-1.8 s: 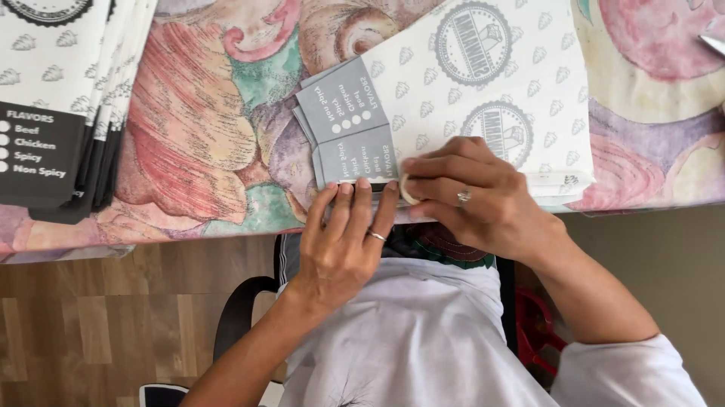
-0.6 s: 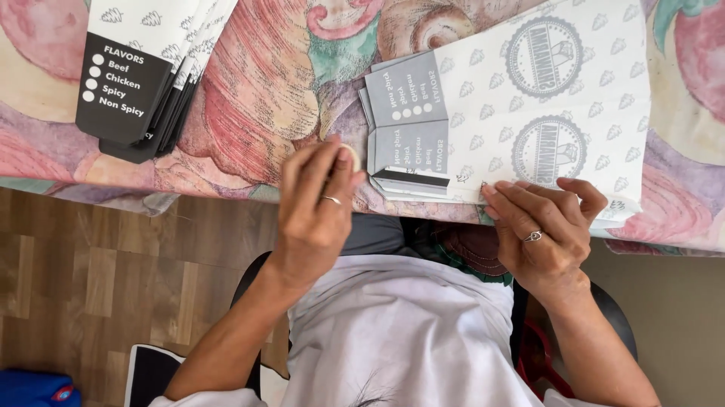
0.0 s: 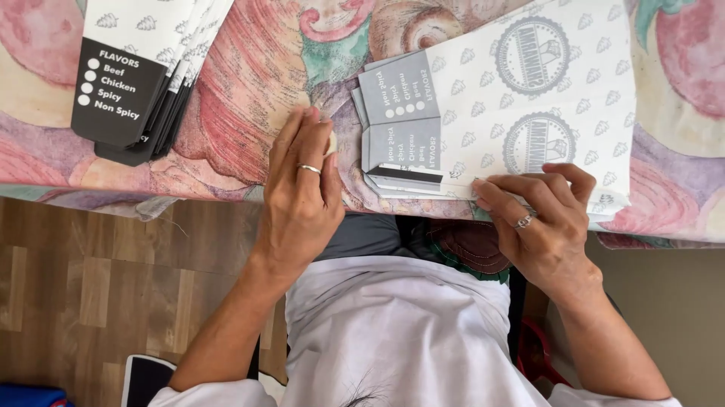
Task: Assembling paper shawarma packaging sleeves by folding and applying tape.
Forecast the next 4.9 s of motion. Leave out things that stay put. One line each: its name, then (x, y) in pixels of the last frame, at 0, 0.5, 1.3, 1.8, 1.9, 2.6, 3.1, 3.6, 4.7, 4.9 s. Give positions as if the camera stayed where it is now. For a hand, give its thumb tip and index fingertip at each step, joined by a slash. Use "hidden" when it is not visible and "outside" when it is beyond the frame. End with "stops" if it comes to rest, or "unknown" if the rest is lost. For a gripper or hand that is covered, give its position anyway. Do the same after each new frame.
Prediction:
printed shawarma paper sleeve: (498, 111) (501, 112) (513, 78) (501, 90) (502, 90) (494, 113) (494, 137) (502, 139) (509, 137) (510, 137)
left hand: (329, 155)/(326, 124) (373, 160)/(367, 193) (440, 211)/(425, 184) (449, 187)/(436, 142) (454, 189)/(432, 147) (451, 198)/(429, 143) (452, 201)/(428, 161) (411, 137)/(404, 149) (405, 129)/(416, 142) (407, 125)/(411, 143)
right hand: (494, 186)/(478, 187) (489, 180)/(480, 185) (529, 143)/(537, 165) (472, 155)/(465, 158) (450, 165)/(465, 164) (492, 16)/(500, 36) (456, 160)/(458, 164) (459, 158)/(458, 163) (568, 205)/(566, 198) (563, 201)/(565, 195)

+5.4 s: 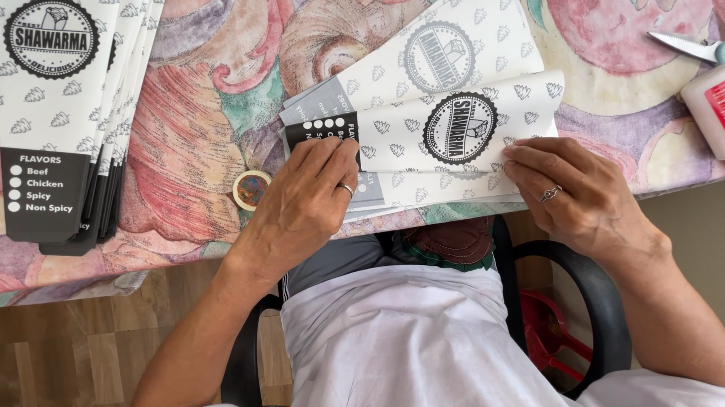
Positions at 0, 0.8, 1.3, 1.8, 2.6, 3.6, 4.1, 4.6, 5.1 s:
small round cream-rimmed jar: (252, 190) (252, 190) (252, 190) (252, 190) hidden hidden hidden (585, 72) (547, 166)
printed shawarma paper sleeve: (428, 132) (432, 134) (423, 135) (412, 136) (377, 142) (388, 139) (394, 149) (421, 138) (426, 139)
left hand: (336, 161)/(331, 199) (374, 167)/(374, 172) (387, 189)/(397, 167) (385, 192)/(431, 157) (380, 203)/(415, 169) (367, 203)/(426, 163) (379, 195)/(432, 160) (441, 218)/(435, 162) (393, 178)/(443, 161)
right hand: (510, 167)/(508, 166) (520, 170)/(516, 169) (523, 183)/(499, 172) (420, 155)/(393, 157) (304, 144)/(284, 138) (389, 117)/(363, 120) (298, 152)/(283, 143) (585, 81)/(591, 74) (545, 182)/(547, 167)

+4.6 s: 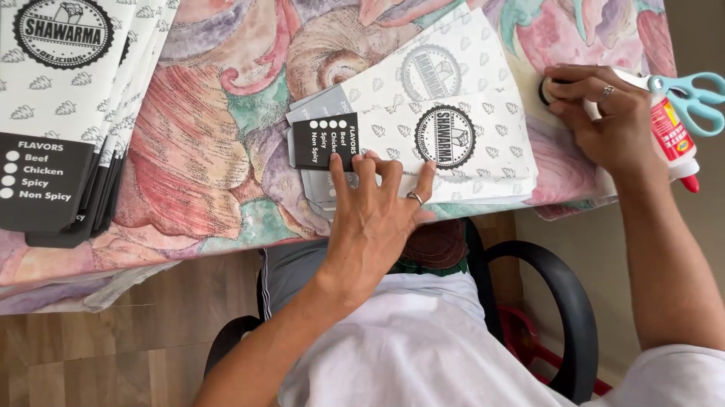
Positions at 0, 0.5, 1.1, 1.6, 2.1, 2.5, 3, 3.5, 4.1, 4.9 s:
small round cream-rimmed jar: (551, 90) (520, 165) (578, 132) stops
printed shawarma paper sleeve: (417, 138) (416, 138) (243, 29) (54, 98) (46, 101) stops
left hand: (431, 216)/(428, 162) (388, 178)/(433, 163) (118, 65)/(114, 35) (125, 152)/(29, 114) (240, 143)/(196, 117) (352, 205)/(350, 193) (356, 194)/(347, 194) (344, 176)/(347, 195) (343, 201)/(334, 201) (337, 182)/(318, 190)
right hand: (550, 99)/(555, 93) (522, 182)/(523, 168) (567, 144)/(579, 130) (526, 147)/(536, 133) (453, 196)/(456, 183) (459, 195)/(458, 186) (461, 184)/(465, 185) (449, 186)/(445, 174) (404, 190)/(395, 193) (389, 183)/(393, 180)

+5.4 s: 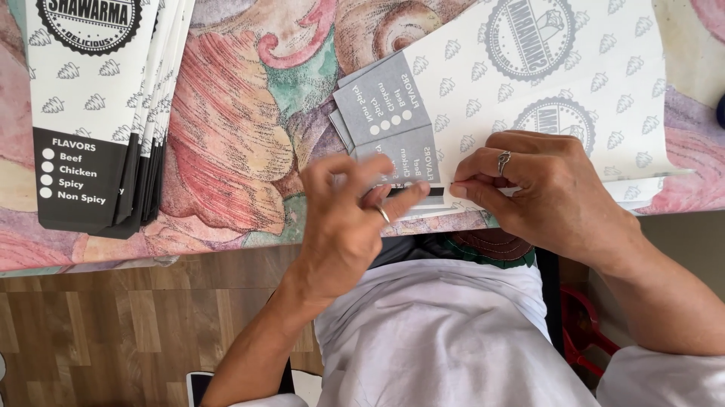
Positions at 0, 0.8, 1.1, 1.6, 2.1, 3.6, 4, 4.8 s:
small round cream-rimmed jar: (722, 111) (722, 111) (722, 111) (722, 111) (722, 111) (566, 199) (579, 194) (569, 194)
printed shawarma paper sleeve: (498, 104) (505, 106) (504, 106) (507, 105) (503, 111) (526, 112) (523, 111) (508, 104)
left hand: (374, 181)/(423, 183) (464, 245)/(478, 195) (468, 255)/(489, 191) (464, 249)/(531, 191) (466, 201)/(547, 193) (461, 205)/(560, 190) (461, 205)/(562, 188) (429, 204)/(535, 188)
right hand: (453, 181)/(473, 189) (527, 186)/(532, 183) (523, 176)/(534, 193) (585, 185)/(594, 181) (559, 188)/(596, 180) (581, 219)/(588, 196) (593, 215)/(593, 192) (571, 221)/(573, 199)

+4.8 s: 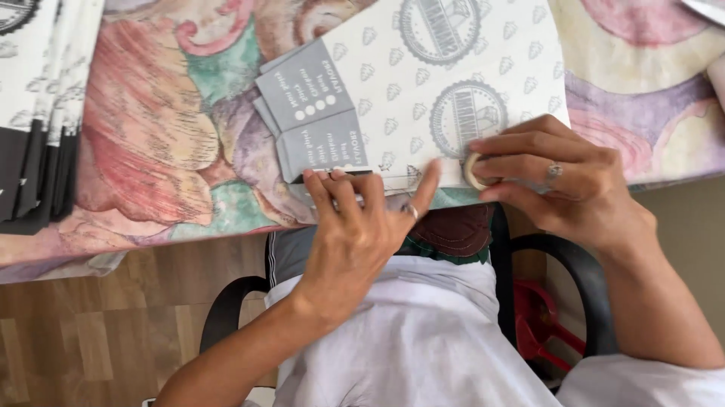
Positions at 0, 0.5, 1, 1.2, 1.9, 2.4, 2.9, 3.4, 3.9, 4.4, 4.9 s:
small round cream-rimmed jar: (479, 171) (429, 182) (352, 179) (336, 178) (276, 172) (233, 168) stops
printed shawarma paper sleeve: (419, 88) (402, 97) (403, 97) (403, 97) (399, 92) (399, 97) (397, 93) (399, 43) (393, 77) (400, 75) (405, 111)
left hand: (350, 185)/(442, 162) (384, 222)/(362, 170) (389, 203)/(369, 172) (409, 190)/(408, 172) (284, 183)/(292, 177) (300, 175)/(308, 197) (334, 158)/(340, 151) (381, 211)/(352, 192) (392, 190)/(350, 148) stops
right hand: (480, 194)/(477, 172) (423, 208)/(423, 157) (422, 201)/(415, 175) (434, 188)/(422, 179) (432, 189)/(421, 173) (419, 178)/(415, 173) (420, 167)/(425, 167) (441, 112)/(442, 138) (392, 26)/(408, 55) outside (385, 151)/(384, 154)

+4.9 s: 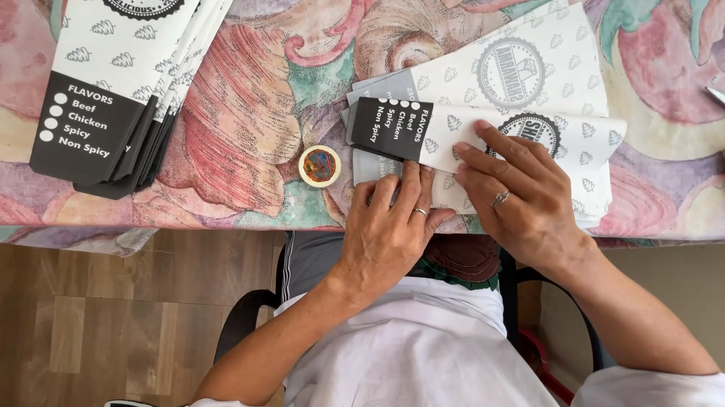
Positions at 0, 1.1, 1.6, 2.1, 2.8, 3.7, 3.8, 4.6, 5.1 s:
small round cream-rimmed jar: (319, 165) (319, 165) (319, 165) (319, 165) (319, 165) (319, 165) (319, 165) (481, 140) (574, 126)
printed shawarma paper sleeve: (487, 141) (497, 147) (500, 147) (498, 148) (497, 146) (486, 147) (490, 147) (477, 139) (473, 146)
left hand: (456, 209)/(428, 166) (401, 146)/(390, 168) (411, 143)/(382, 192) (441, 157)/(413, 175) (428, 155)/(446, 163) (495, 249)/(495, 171) (490, 263)/(493, 168) (437, 196)/(482, 174) (424, 191)/(486, 170)
right hand: (462, 173)/(461, 175) (549, 199)/(545, 201) (550, 201)/(558, 203) (550, 197)/(561, 198) (563, 201)/(568, 206) (527, 239)/(534, 204) (531, 215)/(533, 197) (443, 144)/(431, 122) (570, 141)/(570, 125)

